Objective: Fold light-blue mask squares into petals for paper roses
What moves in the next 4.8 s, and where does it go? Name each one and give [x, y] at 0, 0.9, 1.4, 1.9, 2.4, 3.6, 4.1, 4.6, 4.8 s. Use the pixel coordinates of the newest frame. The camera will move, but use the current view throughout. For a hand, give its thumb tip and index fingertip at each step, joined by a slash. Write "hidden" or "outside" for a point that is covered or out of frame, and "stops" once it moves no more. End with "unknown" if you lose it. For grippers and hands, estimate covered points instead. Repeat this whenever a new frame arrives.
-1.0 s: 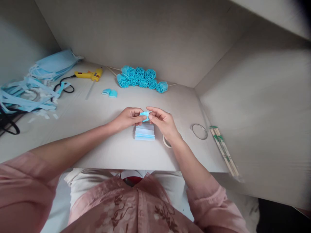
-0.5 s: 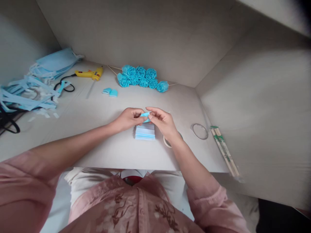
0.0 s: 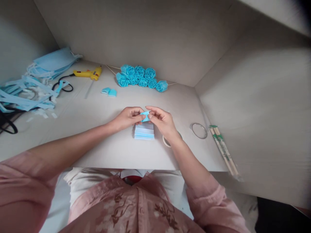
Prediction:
folded light-blue petal: [145, 116] [141, 108] [141, 110] [142, 111] [143, 111] [159, 149] [163, 151] [147, 119] [143, 121]
metal scissors: hidden [170, 132] [170, 132] [170, 132] [170, 132] [169, 132] [172, 134] [161, 140] [161, 140]
left hand: [148, 117]/[144, 120] [142, 110]/[138, 110] [144, 112]/[139, 112] [145, 112]/[140, 113] [146, 113]/[141, 114] [157, 149]/[159, 152] [157, 152]/[158, 154] [149, 119]/[143, 122] [146, 121]/[141, 123]
right hand: [148, 116]/[145, 109] [173, 117]/[171, 115] [169, 113]/[167, 113] [171, 113]/[168, 113] [171, 113]/[170, 113] [169, 113]/[166, 114] [173, 112]/[170, 112] [168, 113]/[164, 113] [157, 115]/[152, 115]

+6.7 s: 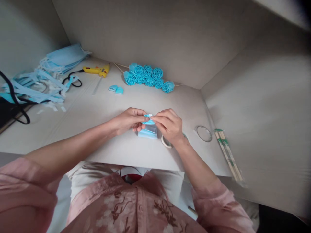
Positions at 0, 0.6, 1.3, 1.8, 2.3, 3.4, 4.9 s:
folded light-blue petal: [149, 120] [146, 115] [149, 115] [151, 114] [149, 110] [150, 109] [150, 116]
left hand: [152, 120]/[147, 122] [149, 114]/[146, 118] [155, 120]/[149, 119] [152, 118]/[147, 119] [149, 115]/[142, 120] [150, 115]/[145, 120] [152, 117]/[149, 121]
right hand: [155, 120]/[150, 119] [158, 119]/[148, 116] [155, 115]/[155, 102] [155, 115]/[154, 103] [186, 100]/[182, 95] [177, 119]/[174, 119] [158, 118]/[151, 116]

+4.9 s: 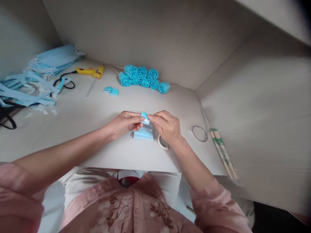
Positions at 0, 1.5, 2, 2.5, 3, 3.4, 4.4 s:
folded light-blue petal: [145, 118] [149, 118] [151, 121] [148, 113] [145, 115] [147, 115] [148, 122]
left hand: [147, 118]/[144, 123] [146, 120]/[143, 124] [147, 125]/[143, 128] [146, 118]/[142, 120] [147, 119]/[142, 120] stops
right hand: [153, 119]/[146, 117] [150, 118]/[150, 107] [147, 119]/[148, 108] [155, 114]/[153, 104] [149, 119]/[148, 107] stops

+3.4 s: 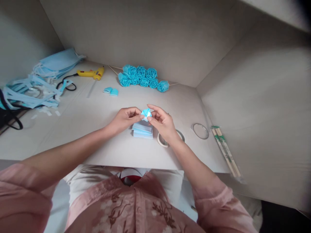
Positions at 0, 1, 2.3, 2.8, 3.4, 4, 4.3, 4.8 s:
folded light-blue petal: [146, 114] [148, 120] [147, 119] [146, 115] [145, 114] [139, 106] [127, 97] [127, 97]
left hand: [146, 117]/[141, 119] [146, 118]/[142, 120] [147, 119]/[142, 120] [143, 115]/[140, 116] [141, 111]/[139, 108] [136, 106]/[135, 106] [122, 91]/[124, 88] [112, 96]/[114, 85]
right hand: [147, 118]/[147, 106] [149, 116]/[147, 107] [149, 116]/[148, 107] [152, 113]/[150, 106] [151, 114]/[149, 107] [153, 110]/[150, 106] [157, 110]/[153, 106] [157, 109]/[153, 107]

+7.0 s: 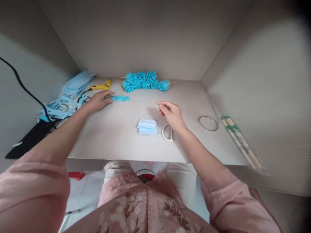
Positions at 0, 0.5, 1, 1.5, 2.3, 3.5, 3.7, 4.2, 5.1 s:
light-blue and white mask square: hidden hidden hidden [145, 123] [146, 125] [140, 104] [141, 105] stops
left hand: [114, 100]/[115, 94] [116, 101]/[115, 98] [125, 101]/[127, 97] [129, 102]/[132, 99] [136, 108]/[140, 108] [139, 106]/[143, 109] [139, 107]/[143, 111] [140, 108]/[138, 115] [143, 111]/[141, 117]
right hand: [160, 105]/[156, 104] [159, 106]/[156, 105] [158, 106]/[155, 106] [148, 122]/[148, 123] [151, 128]/[153, 128] [154, 109]/[150, 101] [151, 110]/[147, 108] [148, 112]/[147, 112] [149, 109]/[149, 102]

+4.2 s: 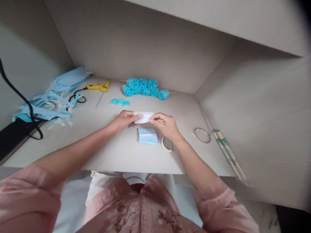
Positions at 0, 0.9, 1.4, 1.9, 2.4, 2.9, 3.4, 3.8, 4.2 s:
light-blue and white mask square: [143, 117] [144, 115] [146, 120] [148, 114] [146, 118] [145, 118] [144, 117] [142, 115] [142, 124]
left hand: [143, 116]/[139, 122] [146, 120]/[142, 125] [145, 123]/[140, 125] [146, 119]/[143, 124] [146, 121]/[142, 126] [145, 120]/[141, 125] [143, 119]/[139, 124] [141, 117]/[137, 122] [141, 123]/[134, 129]
right hand: [150, 121]/[149, 121] [152, 118]/[152, 110] [148, 123]/[149, 108] [148, 122]/[149, 107] [150, 119]/[149, 110] [150, 119]/[149, 110] [151, 118]/[149, 109] [163, 110]/[161, 102] [203, 125]/[203, 117]

